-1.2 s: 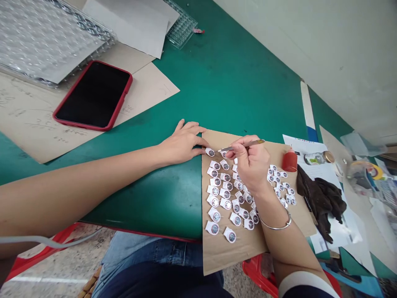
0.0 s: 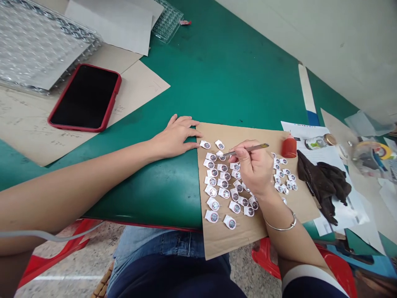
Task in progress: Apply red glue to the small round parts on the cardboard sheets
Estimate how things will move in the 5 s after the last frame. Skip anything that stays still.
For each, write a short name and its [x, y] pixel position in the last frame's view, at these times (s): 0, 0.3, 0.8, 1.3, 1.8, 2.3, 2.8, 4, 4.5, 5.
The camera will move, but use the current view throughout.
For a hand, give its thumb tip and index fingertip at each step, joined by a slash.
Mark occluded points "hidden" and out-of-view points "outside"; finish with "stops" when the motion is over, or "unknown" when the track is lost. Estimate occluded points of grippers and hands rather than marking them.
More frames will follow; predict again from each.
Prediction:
metal tweezers: [244, 150] [243, 152] [258, 150] [255, 148] [255, 147] [250, 141] [244, 142] [264, 140] [277, 155] [272, 156]
right hand: [237, 149]/[235, 151] [233, 151]/[232, 154] [250, 148]/[247, 150] [248, 147]/[246, 149] [249, 145]/[246, 148] [247, 140]/[243, 143] [240, 138]/[237, 143] [259, 136]/[254, 141] [273, 151]/[267, 154] [267, 154]/[261, 156]

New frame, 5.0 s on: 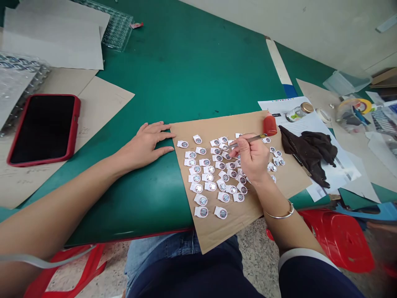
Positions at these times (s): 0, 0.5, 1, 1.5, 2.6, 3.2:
metal tweezers: [245, 142] [252, 145] [246, 147] [252, 150] [241, 159] [264, 147]
right hand: [240, 141]/[236, 144] [245, 142]/[240, 146] [241, 145]/[238, 149] [251, 146]/[242, 152] [235, 160]/[229, 165] [266, 144]/[252, 149]

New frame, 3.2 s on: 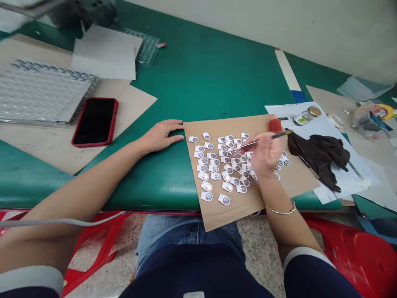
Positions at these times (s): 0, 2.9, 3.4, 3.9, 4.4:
brown cardboard sheet with small round parts: [242, 164] [240, 151] hidden hidden [215, 76]
red glue bottle: [275, 126] hidden [285, 126] [283, 124] [280, 122]
left hand: [184, 138]/[186, 127] [176, 115]/[175, 119] unknown

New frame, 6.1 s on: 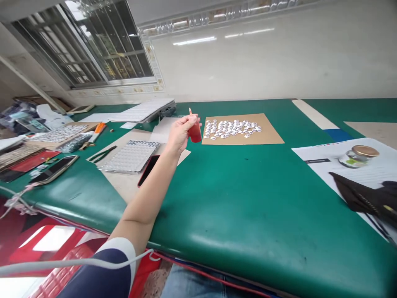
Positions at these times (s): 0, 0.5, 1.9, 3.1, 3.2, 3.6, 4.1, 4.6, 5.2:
red glue bottle: [194, 131] [213, 139] hidden hidden hidden [221, 187] [220, 184] [217, 183] [221, 186]
left hand: [197, 117]/[198, 117] [220, 129]/[219, 127] [255, 190]/[250, 197] [254, 191]/[247, 193] [254, 192]/[248, 194] [254, 195]/[245, 196] [252, 192]/[247, 193] [250, 189]/[244, 191] [252, 194]/[247, 196]

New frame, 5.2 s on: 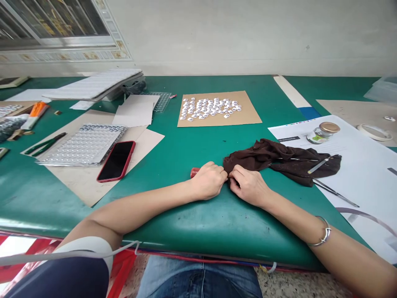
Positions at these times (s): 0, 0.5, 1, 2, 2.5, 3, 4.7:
red glue bottle: [195, 173] [191, 173] [196, 171] [199, 176] [202, 177] [198, 176] [222, 165]
dark brown cloth: [279, 160] [280, 160] [279, 161] [252, 155] [257, 157] [261, 158] [390, 138]
left hand: [227, 179]/[222, 181] [225, 177]/[218, 180] [225, 180]/[220, 182] [224, 184]/[220, 181] [226, 185]/[220, 184] [223, 181]/[218, 182] [221, 164]/[225, 162]
right hand: [232, 178]/[232, 179] [239, 173]/[236, 173] [232, 180]/[229, 179] [233, 182]/[227, 179] unknown

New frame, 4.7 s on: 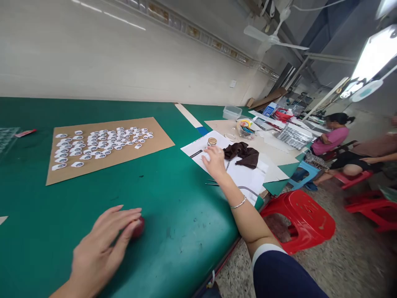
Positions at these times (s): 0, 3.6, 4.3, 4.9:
red glue bottle: [136, 226] [132, 216] [145, 218] [145, 218]
small white round part: hidden [223, 123] [112, 206] [104, 204]
left hand: [134, 225]/[140, 218] [141, 218]/[136, 210] [131, 195]/[127, 184] [129, 194]/[131, 187]
right hand: [204, 156]/[204, 152] [219, 115]/[219, 114] [135, 185]/[131, 183] [132, 187]/[131, 183]

